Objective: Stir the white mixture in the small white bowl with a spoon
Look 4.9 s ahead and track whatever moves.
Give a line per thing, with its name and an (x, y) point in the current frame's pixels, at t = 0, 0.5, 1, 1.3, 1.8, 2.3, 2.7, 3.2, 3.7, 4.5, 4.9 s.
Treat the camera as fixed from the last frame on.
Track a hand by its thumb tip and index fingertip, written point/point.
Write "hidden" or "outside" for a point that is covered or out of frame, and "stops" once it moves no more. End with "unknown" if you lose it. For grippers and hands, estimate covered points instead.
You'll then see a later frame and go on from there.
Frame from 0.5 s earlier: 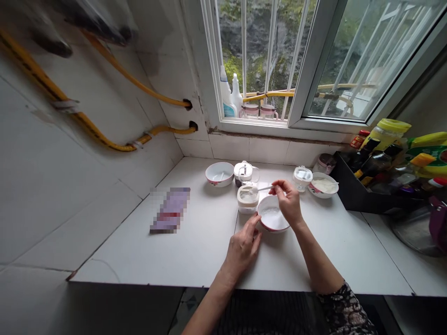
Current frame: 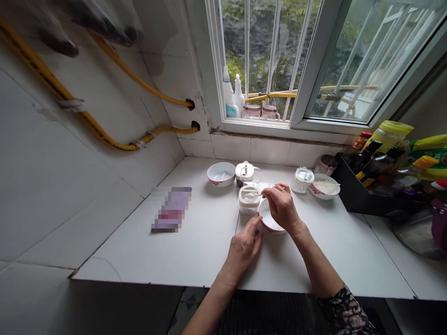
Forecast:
small white plastic spoon: (257, 195) (278, 205) (280, 209) (281, 206) (281, 203) (257, 193) (277, 200) (278, 208) (281, 213) (283, 217) (283, 220)
left hand: (257, 233)/(264, 217) (258, 234)/(264, 218) (258, 234)/(263, 218) (259, 234)/(267, 222) (259, 234)/(267, 221) (260, 234)/(268, 221) (263, 234)/(268, 223) (260, 231)/(261, 217) (263, 231)/(263, 221) (268, 233)/(264, 213) (263, 231)/(263, 215)
right hand: (269, 194)/(261, 198) (292, 196)/(288, 199) (287, 202)/(284, 206) (292, 199)/(289, 200) (293, 196)/(291, 197) (268, 195)/(261, 199) (287, 192)/(285, 193) (287, 201)/(283, 203) (293, 206)/(289, 209) (295, 215)/(291, 219) (294, 220)/(290, 222)

